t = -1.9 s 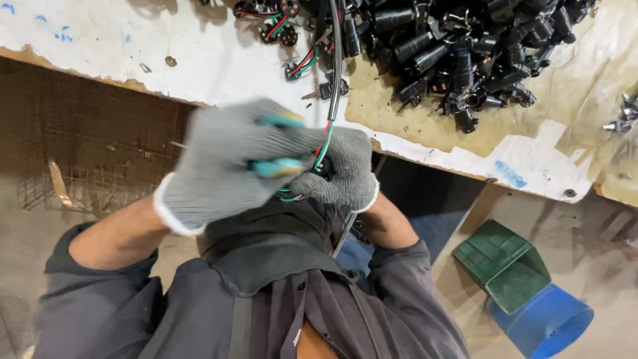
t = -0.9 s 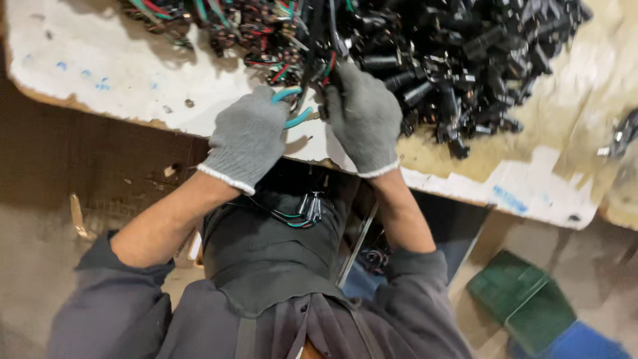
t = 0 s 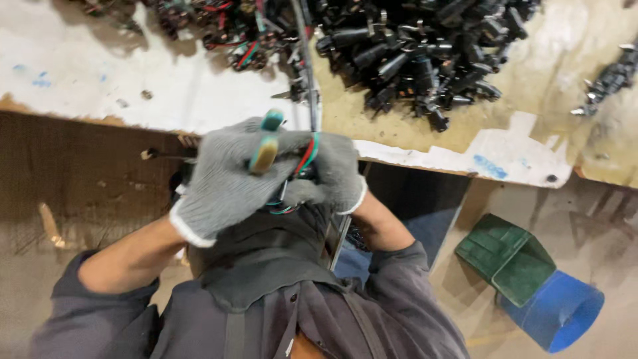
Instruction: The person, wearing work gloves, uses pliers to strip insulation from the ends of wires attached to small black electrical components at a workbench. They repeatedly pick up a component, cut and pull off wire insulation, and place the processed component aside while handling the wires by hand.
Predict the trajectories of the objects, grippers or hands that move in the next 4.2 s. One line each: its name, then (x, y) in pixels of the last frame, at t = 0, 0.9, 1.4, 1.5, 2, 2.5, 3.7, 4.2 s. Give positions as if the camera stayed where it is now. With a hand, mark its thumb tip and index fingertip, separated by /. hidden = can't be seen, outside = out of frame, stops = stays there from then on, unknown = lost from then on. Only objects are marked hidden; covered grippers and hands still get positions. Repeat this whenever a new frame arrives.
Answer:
teal and yellow handled pliers: (266, 143) (294, 46) (252, 94) (255, 88) (259, 133) (219, 187) (233, 85) (159, 75)
black ignition switch: (307, 172) (296, 190) (296, 190) (296, 190) hidden hidden hidden hidden
black ignition switch: hidden hidden (375, 30) (415, 31) (306, 169) hidden (292, 186) hidden
black ignition switch: hidden hidden hidden hidden hidden hidden (341, 108) (309, 167)
black cable with red and green wires: (310, 85) (245, 195) hidden hidden hidden hidden hidden hidden
black cable with red and green wires: hidden hidden (263, 23) (266, 19) (303, 81) (282, 87) (233, 190) hidden
black cable with red and green wires: hidden hidden hidden hidden hidden hidden (254, 54) (261, 67)
left hand: (293, 166)/(300, 139) (311, 48)/(298, 50) (263, 124)/(247, 103) (265, 123)/(249, 99) (284, 160)/(289, 130) (266, 256)/(284, 225) (226, 96)/(232, 78) (210, 118)/(219, 87)
right hand: (283, 199)/(286, 143) (319, 132)/(324, 104) (365, 27)/(378, 12) (425, 50)/(413, 23) (281, 196)/(294, 142) (267, 197)/(279, 172) (326, 112)/(325, 93) (286, 173)/(303, 157)

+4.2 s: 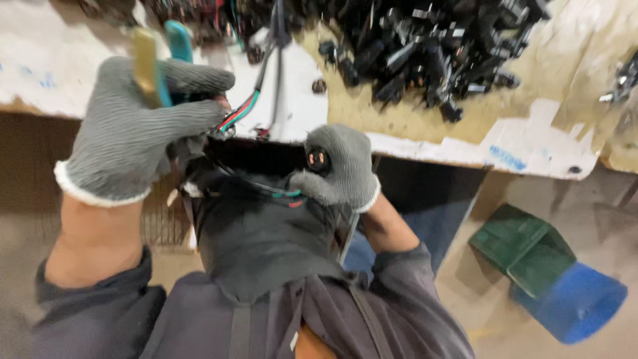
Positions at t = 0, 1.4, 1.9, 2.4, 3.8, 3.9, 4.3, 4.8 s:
teal and yellow handled pliers: (162, 70) (266, 171) (269, 152) (231, 275) (226, 96) (225, 97) (230, 99) (258, 145)
black ignition switch: (317, 160) (303, 185) (315, 193) hidden (271, 198) (271, 198) (271, 198) hidden
black ignition switch: hidden hidden hidden hidden (377, 109) (377, 117) (328, 159) (302, 181)
black cable with red and green wires: (266, 58) (294, 94) (292, 93) (240, 109) (216, 199) (216, 199) (216, 199) hidden
black cable with red and green wires: (280, 70) (280, 70) (280, 70) (280, 70) (288, 57) (278, 58) (286, 58) (322, 90)
left hand: (215, 112)/(223, 80) (289, 182)/(292, 161) (296, 189)/(287, 181) (275, 331)/(288, 296) (240, 117)/(238, 100) (238, 117)/(234, 104) (239, 110)/(240, 100) (289, 173)/(296, 148)
right hand: (294, 166)/(310, 149) (288, 197)/(293, 165) (294, 228)/(308, 171) (269, 226)/(274, 202) (370, 111)/(381, 89) (367, 122)/(368, 104) (302, 156)/(317, 148) (278, 219)/(281, 149)

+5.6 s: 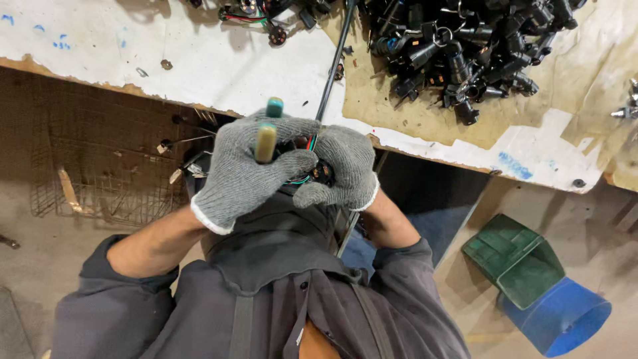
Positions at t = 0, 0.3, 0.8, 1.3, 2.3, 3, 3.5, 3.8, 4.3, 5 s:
teal and yellow handled pliers: (268, 132) (272, 142) (293, 140) (314, 293) (246, 70) (210, 97) (277, 135) (132, 160) (288, 13) (232, 60)
black ignition switch: (321, 173) (325, 169) (328, 161) (322, 166) (311, 173) hidden hidden hidden hidden hidden
black ignition switch: hidden hidden hidden hidden hidden (307, 145) (321, 163) (306, 169) stops
black cable with red and green wires: (334, 68) (341, 72) (355, 75) (273, 125) (246, 174) hidden hidden hidden hidden hidden
black cable with red and green wires: hidden hidden hidden hidden (284, 55) (305, 41) (343, 63) (321, 67) (238, 188) (242, 171)
left hand: (309, 158)/(309, 127) (310, 163)/(316, 136) (315, 159)/(319, 141) (312, 298)/(331, 277) (250, 86)/(254, 73) (270, 136)/(277, 102) (312, 153)/(319, 122) (257, 202)/(261, 172) (311, 44)/(295, 32) (236, 81)/(232, 62)
right hand: (297, 211)/(307, 146) (309, 213)/(313, 143) (305, 189)/(305, 137) (292, 213)/(293, 190) (291, 13)/outside (290, 154)/(289, 131) (294, 193)/(303, 135) (283, 180)/(296, 156) (285, 201)/(286, 175) (329, 33)/(354, 4)

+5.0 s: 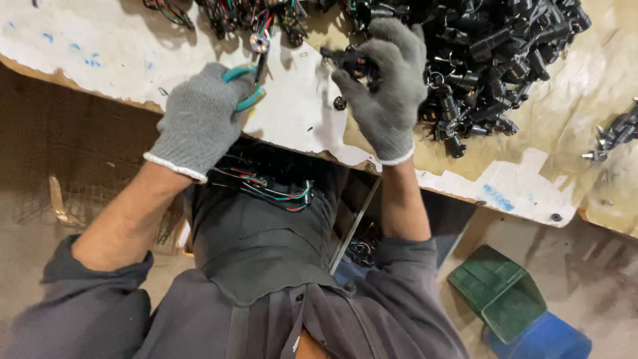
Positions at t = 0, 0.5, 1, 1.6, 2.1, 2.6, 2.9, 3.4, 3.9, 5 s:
teal and yellow handled pliers: (244, 88) (227, 109) (211, 121) (298, 46) (261, 107) (253, 96) (273, 124) (279, 102) (190, 71) (276, 46)
black ignition switch: (353, 64) (333, 160) (311, 176) (312, 188) (312, 197) hidden hidden hidden hidden hidden
black ignition switch: hidden hidden hidden hidden hidden (328, 160) (324, 166) (325, 137) (321, 143) (312, 199)
black cable with red and green wires: (261, 65) (288, 83) (309, 93) (244, 197) (256, 194) hidden hidden hidden hidden hidden
black cable with red and green wires: hidden hidden hidden hidden (281, 59) (289, 61) (311, 87) (289, 60) (310, 72) (254, 189)
left hand: (247, 106)/(244, 89) (278, 148)/(284, 123) (285, 156)/(290, 128) (316, 71)/(298, 64) (267, 119)/(268, 103) (274, 113)/(276, 92) (301, 155)/(307, 136) (304, 132)/(316, 113) (262, 99)/(274, 92) (290, 61)/(276, 68)
right hand: (337, 71)/(360, 50) (318, 181)/(319, 145) (278, 189)/(290, 159) (289, 221)/(293, 200) (376, 95)/(379, 81) (327, 159)/(326, 137) (297, 180)/(322, 150) (295, 149)/(320, 126) (294, 149)/(314, 146) (339, 117)/(365, 92)

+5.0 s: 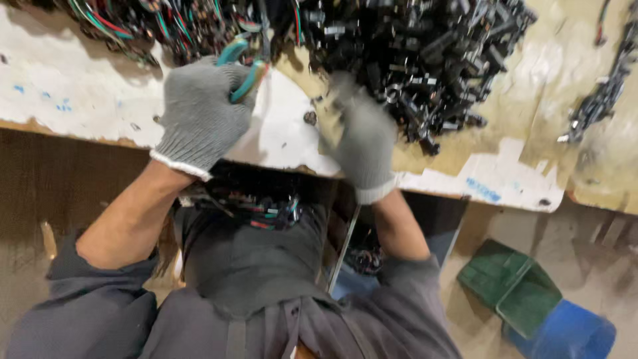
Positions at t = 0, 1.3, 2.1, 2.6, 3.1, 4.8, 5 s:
teal and yellow handled pliers: (240, 70) (202, 117) (264, 165) (120, 150) (235, 171) hidden hidden
black ignition switch: (339, 105) (295, 155) (321, 182) (289, 190) (285, 195) (290, 210) hidden
black ignition switch: hidden hidden hidden hidden hidden (358, 64) (383, 105)
black cable with red and green wires: (265, 30) hidden (302, 111) (301, 100) (280, 107) (223, 215) hidden
left hand: (256, 82)/(244, 90) (232, 126)/(229, 101) (289, 187)/(282, 181) (266, 177)/(256, 165) (267, 196)/(274, 177) unknown
right hand: (309, 129)/(330, 102) (285, 156)/(299, 138) (298, 193)/(318, 170) (272, 205)/(285, 183) (279, 238)/(282, 179) (335, 57)/(362, 44) (357, 85)/(379, 82)

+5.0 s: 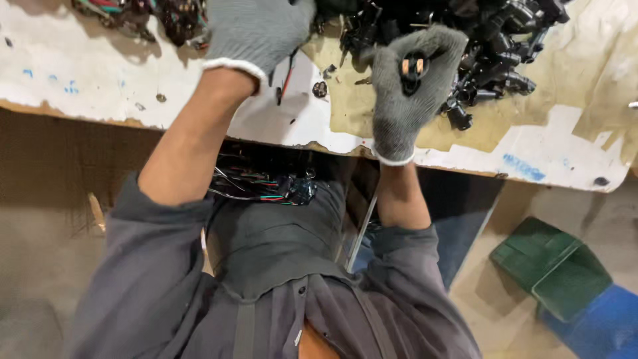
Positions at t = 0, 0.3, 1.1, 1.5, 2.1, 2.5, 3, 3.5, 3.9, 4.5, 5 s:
teal and yellow handled pliers: hidden (174, 15) (263, 108) (286, 103) (263, 108) (273, 140) (287, 264) (233, 106) (232, 110) (168, 78) (266, 137)
black ignition switch: (412, 71) (393, 92) (357, 135) (329, 119) (354, 139) (311, 165) (301, 180) (293, 191) (304, 188) hidden hidden
black ignition switch: hidden hidden hidden hidden hidden hidden hidden hidden hidden (329, 126) (313, 171)
black cable with red and green wires: hidden (295, 33) (292, 56) (300, 54) (303, 57) (309, 71) (288, 100) (234, 198) (237, 202) hidden hidden
black cable with red and green wires: hidden hidden (251, 63) (251, 63) (251, 63) (251, 63) (251, 63) (260, 61) (284, 70) (287, 56) (343, 82)
right hand: (381, 47)/(407, 43) (383, 111)/(376, 112) (335, 123)/(347, 119) (319, 113)/(328, 99) (324, 133)/(341, 120) (286, 192)/(288, 143) (298, 168)/(296, 148) (310, 212)/(312, 207) (380, 112)/(371, 98) (310, 147)/(318, 97) (284, 204)/(288, 140)

